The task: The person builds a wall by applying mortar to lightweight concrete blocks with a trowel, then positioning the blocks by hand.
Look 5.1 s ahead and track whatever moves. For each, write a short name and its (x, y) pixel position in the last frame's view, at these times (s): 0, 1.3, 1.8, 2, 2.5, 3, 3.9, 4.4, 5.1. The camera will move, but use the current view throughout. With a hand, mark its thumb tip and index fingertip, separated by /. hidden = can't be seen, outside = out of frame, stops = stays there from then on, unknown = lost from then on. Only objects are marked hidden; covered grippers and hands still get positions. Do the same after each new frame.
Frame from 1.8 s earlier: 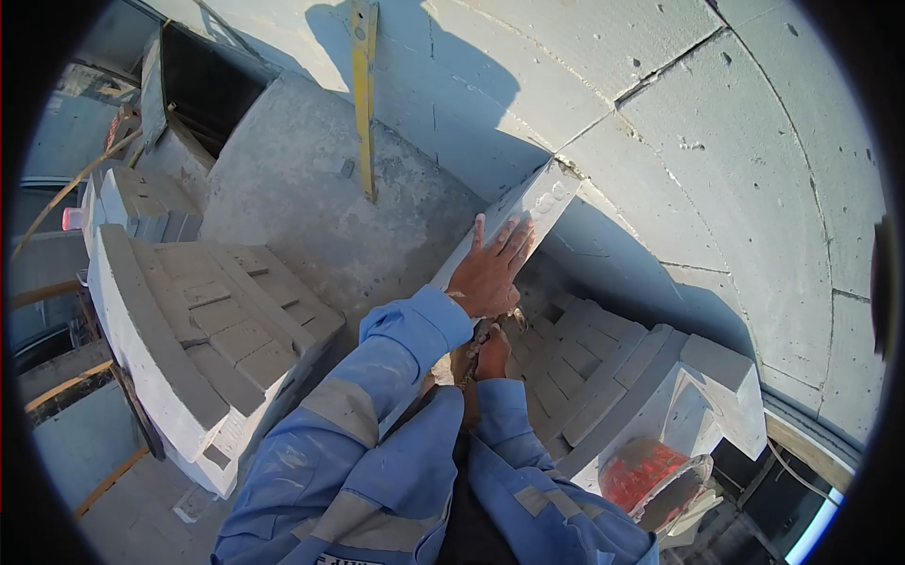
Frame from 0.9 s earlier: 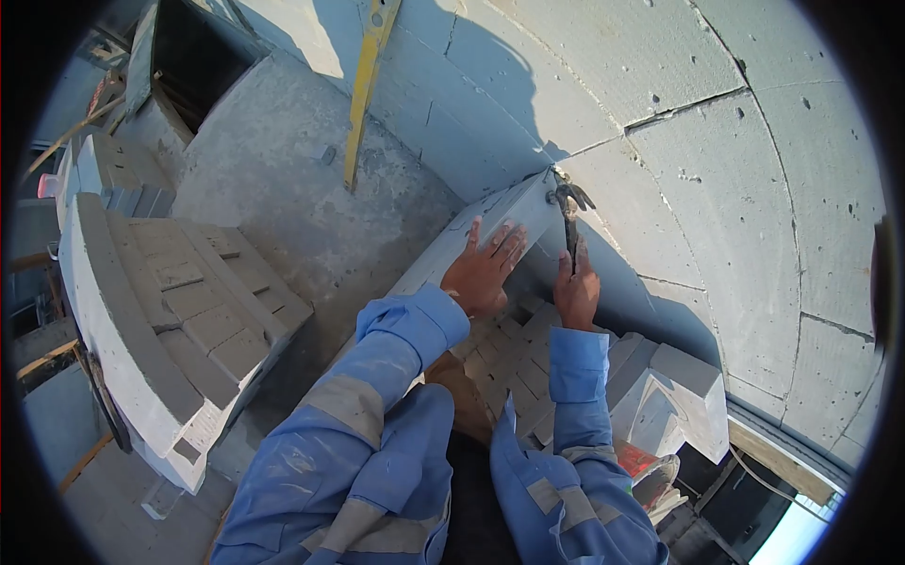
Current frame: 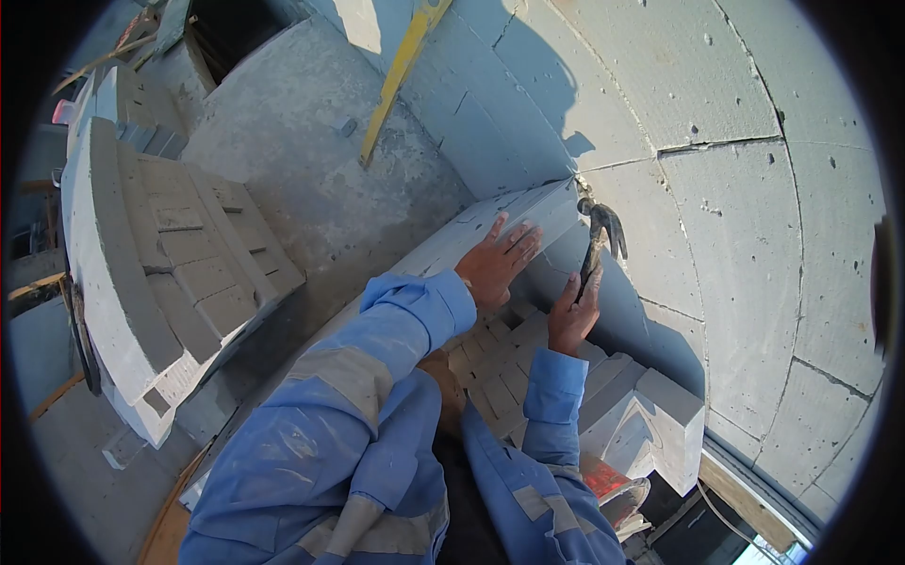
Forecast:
claw hammer: (594, 247) (606, 250) (578, 242) (577, 242) (584, 244) (524, 376) (456, 329) (450, 324) (604, 314)
left hand: (505, 284)/(536, 243) (506, 282)/(538, 245) (506, 280)/(538, 243) (506, 277)/(539, 244) (509, 275)/(539, 242) (504, 282)/(529, 243) (438, 309)/(471, 277) unknown
right hand: (577, 275)/(596, 263) (587, 277)/(604, 263) (566, 269)/(584, 253) (564, 269)/(581, 257) (574, 270)/(585, 259) (511, 379)/(504, 379) (450, 323)/(441, 330) (445, 318)/(435, 324) (577, 346)/(591, 326)

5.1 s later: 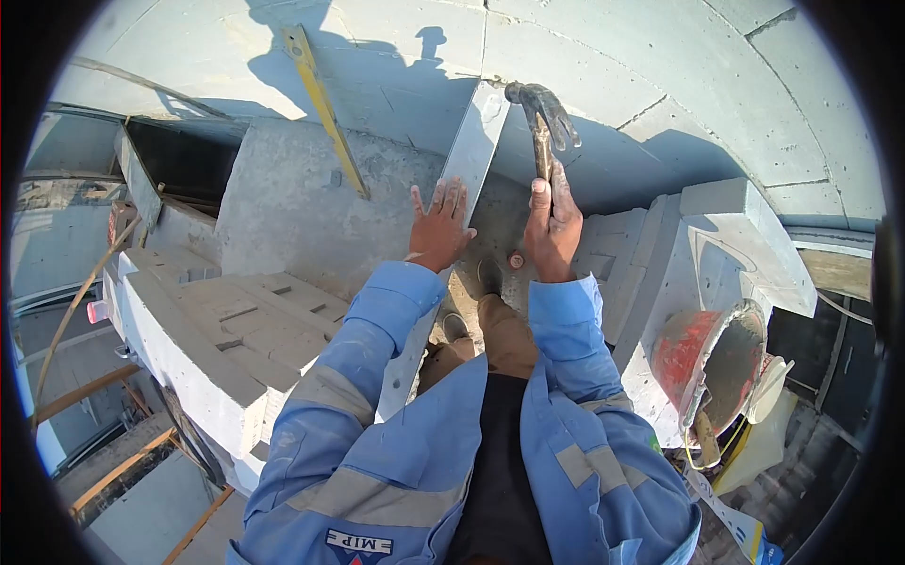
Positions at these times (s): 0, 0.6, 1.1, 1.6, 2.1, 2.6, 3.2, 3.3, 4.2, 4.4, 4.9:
claw hammer: (543, 141) (499, 160) (583, 356) (636, 424) (643, 415) (641, 427) stops
right hand: (538, 181)/(548, 162) (512, 190)/(522, 174) (579, 382)/(584, 381) (632, 447)/(646, 442) (637, 425)/(654, 414) (595, 437)/(600, 428) (512, 446)/(509, 434) (500, 453)/(497, 441) (484, 453)/(488, 444) (501, 450)/(503, 438) (483, 469)/(473, 454)

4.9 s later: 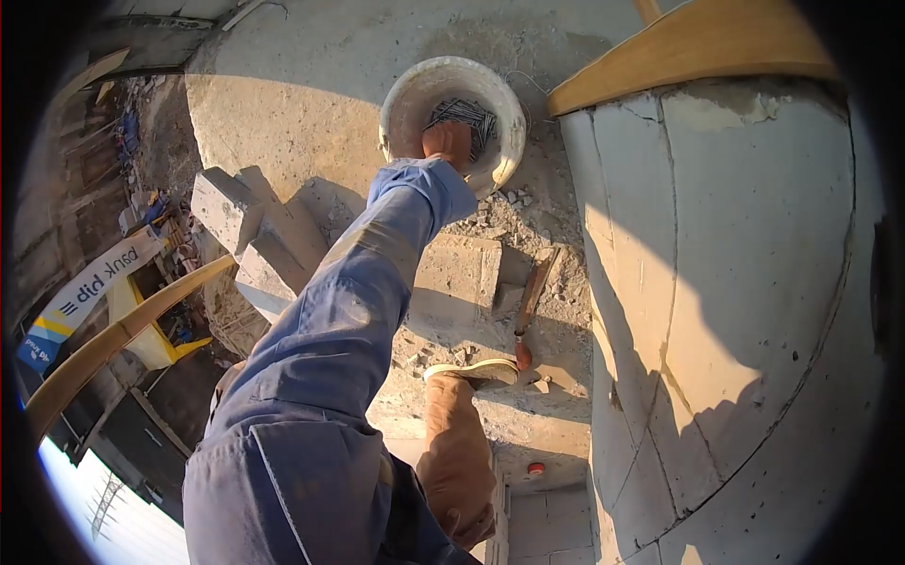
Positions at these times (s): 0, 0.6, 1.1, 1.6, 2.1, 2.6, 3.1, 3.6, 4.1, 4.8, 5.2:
left hand: (452, 140)/(444, 143) (466, 147)/(457, 139) (481, 169)/(469, 173) (398, 291)/(398, 273) outside/(530, 560) outside outside outside outside stops
right hand: (450, 512)/(487, 506) (447, 512)/(485, 508) (449, 516)/(485, 509) (403, 514)/(432, 509) outside outside outside outside outside outside outside

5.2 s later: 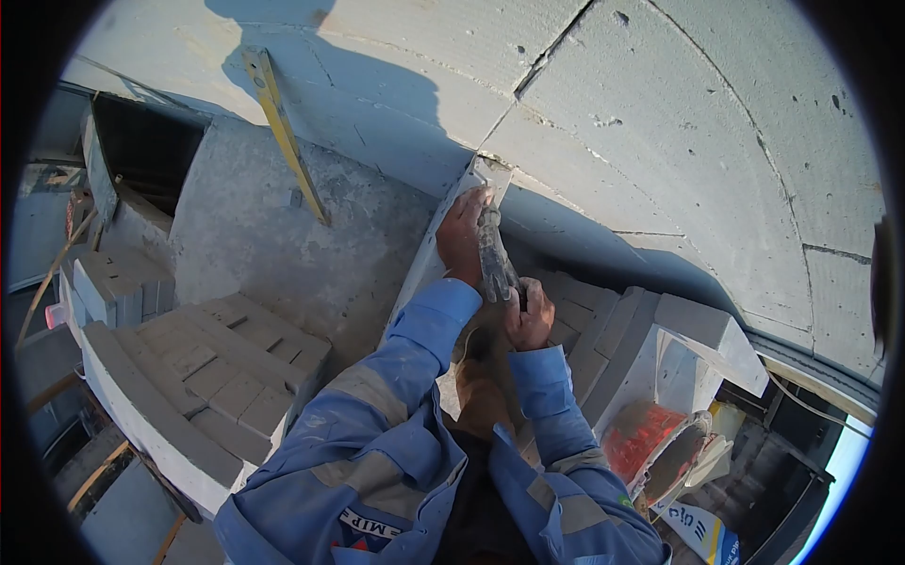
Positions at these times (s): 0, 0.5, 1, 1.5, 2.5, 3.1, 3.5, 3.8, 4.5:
claw hammer: (501, 268) (498, 291) (499, 279) (492, 276) (511, 312) (504, 257) (507, 257) (498, 238) (511, 219)
left hand: (486, 205)/(486, 188) (488, 204)/(487, 192) (485, 216)/(473, 190) (485, 249)/(463, 201) (482, 245)/(464, 201) (488, 247)/(465, 201) (484, 243)/(463, 198) (470, 236)/(462, 198) (487, 250)/(465, 203)
right hand: (505, 287)/(519, 282) (502, 296)/(517, 291) (504, 301)/(519, 298) (501, 293)/(520, 285) (509, 301)/(523, 292) (510, 271)/(524, 271) (512, 269)/(524, 271) (512, 258)/(526, 261) (520, 244)/(529, 245)

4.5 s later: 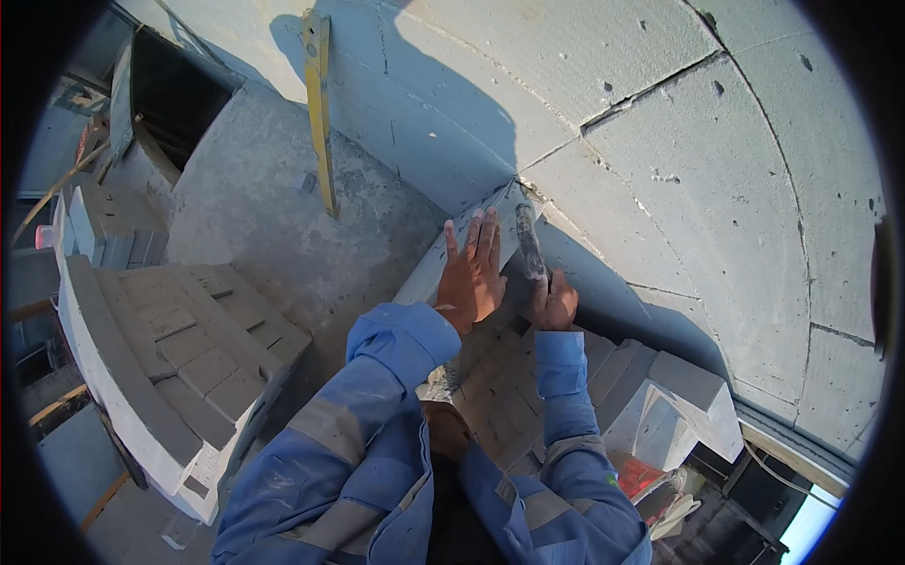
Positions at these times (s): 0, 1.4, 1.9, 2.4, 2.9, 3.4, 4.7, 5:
claw hammer: (533, 251) (545, 243) (538, 239) (552, 316) (540, 476) (556, 519) hidden hidden
left hand: (505, 278)/(495, 225) (505, 279)/(495, 227) (505, 277)/(494, 226) (506, 282)/(494, 226) (514, 319)/(524, 284) (433, 471)/(422, 451) (372, 521)/(370, 521) (406, 529)/(410, 526)
right hand: (538, 278)/(545, 281) (541, 271)/(547, 277) (538, 268)/(541, 271) (544, 337)/(531, 352) (520, 493)/(512, 501) (550, 528)/(562, 530) (448, 511)/(453, 502) (419, 514)/(423, 506)

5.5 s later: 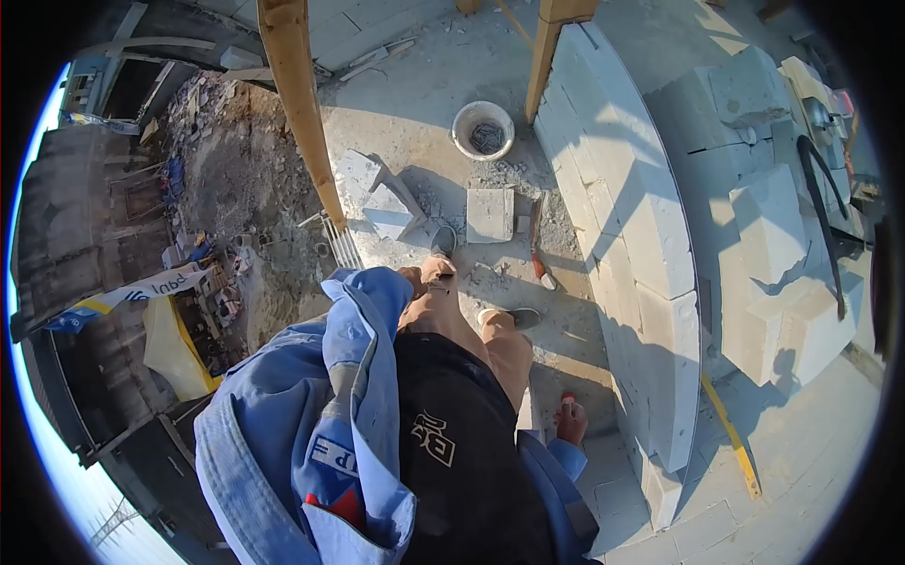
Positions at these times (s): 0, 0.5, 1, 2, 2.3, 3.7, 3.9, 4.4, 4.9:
small cut concrete block: (361, 172) (364, 164) (374, 163) (584, 478) (597, 509) (653, 481) (653, 482) (630, 525) (626, 522)
left hand: (419, 294)/(408, 285) (386, 185)/(362, 190) (372, 154)/(377, 163) (590, 451)/(577, 456) (598, 502)/(586, 483) (655, 485)/(636, 483) (655, 486)/(635, 483) (660, 495)/(636, 485) (653, 520)/(647, 486)
right hand: (567, 401)/(563, 406) (470, 306)/(467, 312) (473, 319)/(469, 324) (600, 481)/(605, 461) (597, 524)/(605, 503) (649, 490)/(627, 492) (649, 492)/(628, 492) (617, 550)/(609, 538) (598, 537)/(608, 516)

